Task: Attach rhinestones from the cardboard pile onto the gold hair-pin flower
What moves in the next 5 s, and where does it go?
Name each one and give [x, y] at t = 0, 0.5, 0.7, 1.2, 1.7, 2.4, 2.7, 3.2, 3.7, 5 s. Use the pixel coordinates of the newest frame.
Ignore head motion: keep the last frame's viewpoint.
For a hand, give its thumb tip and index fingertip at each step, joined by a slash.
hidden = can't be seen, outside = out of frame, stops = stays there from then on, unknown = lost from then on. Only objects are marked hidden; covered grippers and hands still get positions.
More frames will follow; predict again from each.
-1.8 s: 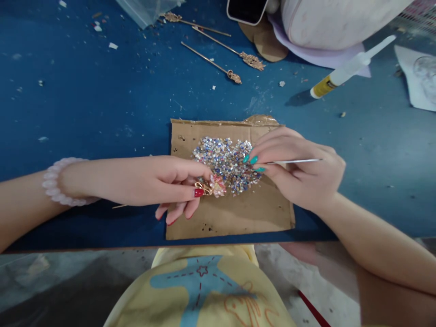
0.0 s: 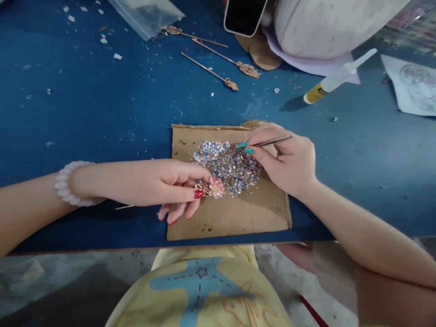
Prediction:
gold hairpin with pink flower: [212, 188] [212, 189] [212, 189] [211, 188] [211, 188] [211, 188] [211, 188] [211, 189] [212, 192] [212, 197]
metal tweezers: [263, 144] [272, 149] [272, 157] [276, 161] [275, 162] [278, 162] [276, 163] [276, 163] [297, 180] [292, 202]
left hand: [205, 201]/[218, 196] [205, 202]/[219, 196] [205, 204]/[218, 197] [205, 202]/[217, 199] [204, 203]/[215, 201] [204, 202]/[207, 204] [203, 204]/[204, 205] [200, 203]/[209, 206] [202, 206]/[212, 207] [199, 203]/[190, 218]
right hand: [248, 143]/[243, 151] [253, 151]/[250, 156] [252, 159]/[250, 166] [257, 164]/[255, 175] [256, 163]/[254, 175] [258, 164]/[257, 174] [257, 165]/[255, 175] [258, 164]/[256, 175] [265, 180]/[265, 194] [252, 200]/[255, 210]

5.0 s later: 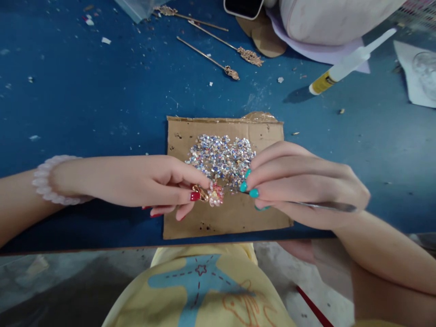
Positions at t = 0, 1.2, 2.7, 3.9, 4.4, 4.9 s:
gold hairpin with pink flower: [210, 194] [204, 201] stops
metal tweezers: [297, 201] [281, 191] [256, 171] stops
left hand: [196, 201]/[187, 216] [192, 200]/[178, 223] [189, 207]/[185, 227] [194, 205]/[181, 225] [186, 212]/[199, 225] [191, 205]/[190, 222]
right hand: [252, 199]/[255, 210] [245, 192]/[250, 202] [238, 179]/[239, 184] [240, 182]/[243, 186] [239, 180]/[240, 182] [239, 181]/[241, 181]

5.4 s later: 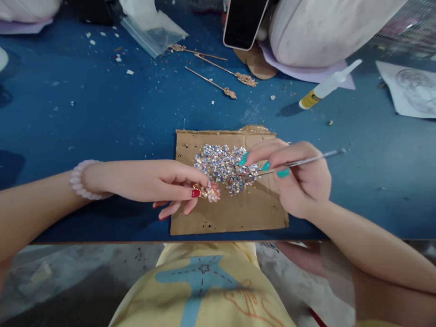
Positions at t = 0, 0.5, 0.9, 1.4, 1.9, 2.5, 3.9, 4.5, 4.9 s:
gold hairpin with pink flower: [208, 193] [221, 183] [222, 184] [224, 197] [224, 197] [220, 193] stops
metal tweezers: [293, 164] [266, 192] [272, 188] [273, 191] [273, 192] [254, 175] [254, 179] stops
left hand: [201, 197]/[198, 208] [211, 188]/[221, 195] [212, 189]/[220, 197] [215, 202]/[226, 211] [217, 205]/[232, 211] [204, 196]/[227, 203] [203, 202]/[213, 214] [203, 203]/[208, 216] [205, 202]/[212, 215]
right hand: [272, 175]/[263, 182] [237, 187]/[224, 176] [243, 181]/[228, 179] [242, 182]/[235, 194] [242, 183]/[235, 197] [232, 181]/[224, 189] [233, 185]/[226, 194] stops

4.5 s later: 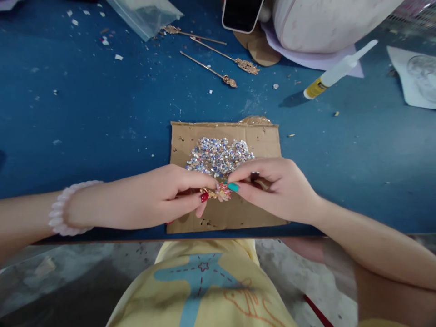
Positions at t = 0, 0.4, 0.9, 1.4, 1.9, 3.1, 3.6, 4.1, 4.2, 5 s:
gold hairpin with pink flower: [218, 193] [218, 193] [219, 194] [219, 195] [219, 195] [219, 197] [221, 203] [222, 198] stops
metal tweezers: [255, 176] [253, 176] [254, 176] [256, 180] [256, 179] [254, 173] [255, 177] [275, 187] [277, 189] [277, 192]
left hand: [201, 200]/[207, 214] [203, 199]/[211, 212] [203, 203]/[209, 214] [204, 206]/[203, 217] [205, 208]/[203, 217] [207, 206]/[208, 219] [208, 208]/[202, 225] [210, 211]/[226, 214] [211, 210]/[225, 214] [211, 204]/[227, 215]
right hand: [234, 182]/[227, 191] [234, 183]/[226, 193] [235, 184]/[225, 191] [234, 184]/[225, 193] [233, 183]/[226, 192] [226, 184]/[225, 195] [224, 196]/[229, 200] [240, 180]/[232, 193] [243, 180]/[234, 197] [240, 182]/[236, 201]

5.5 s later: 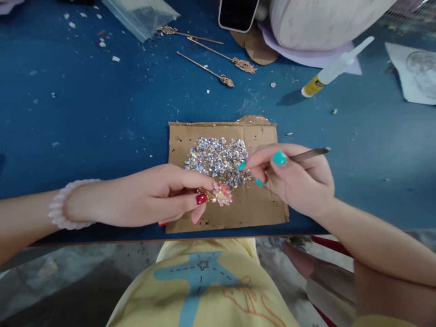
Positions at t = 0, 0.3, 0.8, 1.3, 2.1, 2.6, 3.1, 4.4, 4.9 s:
gold hairpin with pink flower: [218, 194] [216, 192] [216, 193] [216, 195] [215, 197] [217, 203] stops
metal tweezers: [292, 159] [293, 160] [279, 166] [277, 165] [279, 163] [282, 156] [273, 178] [286, 175] [289, 186]
left hand: [206, 204]/[220, 210] [205, 200]/[219, 209] [200, 196]/[214, 208] [201, 197]/[199, 214] [195, 195]/[216, 204] [194, 199]/[223, 195] [196, 195]/[221, 196] [195, 193]/[224, 190] [197, 196]/[224, 191]
right hand: [271, 155]/[244, 175] [313, 141]/[262, 163] [260, 174]/[252, 186] [258, 175]/[248, 183] [264, 169]/[254, 179] [267, 159]/[253, 169] [247, 188]/[240, 192] [259, 187]/[249, 187] [256, 197]/[249, 211]

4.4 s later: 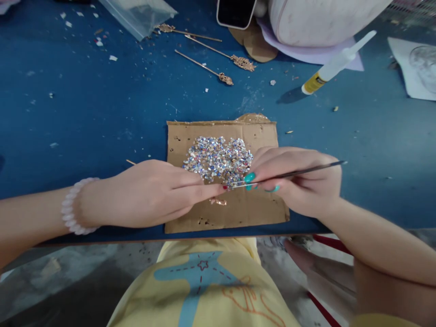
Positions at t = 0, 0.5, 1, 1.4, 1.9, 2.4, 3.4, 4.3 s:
gold hairpin with pink flower: [217, 202] [218, 203] [218, 204] [218, 206] [217, 204] [217, 203] [212, 192] [212, 192]
metal tweezers: [285, 174] [288, 185] [293, 181] [290, 113] [283, 112] [287, 105] [295, 99] [299, 99]
right hand: [257, 187]/[248, 188] [254, 198]/[248, 211] [266, 195]/[249, 202] [269, 113]/[264, 119] [262, 114]/[261, 120] [266, 105]/[266, 111] [274, 99]/[278, 111] [278, 96]/[283, 112]

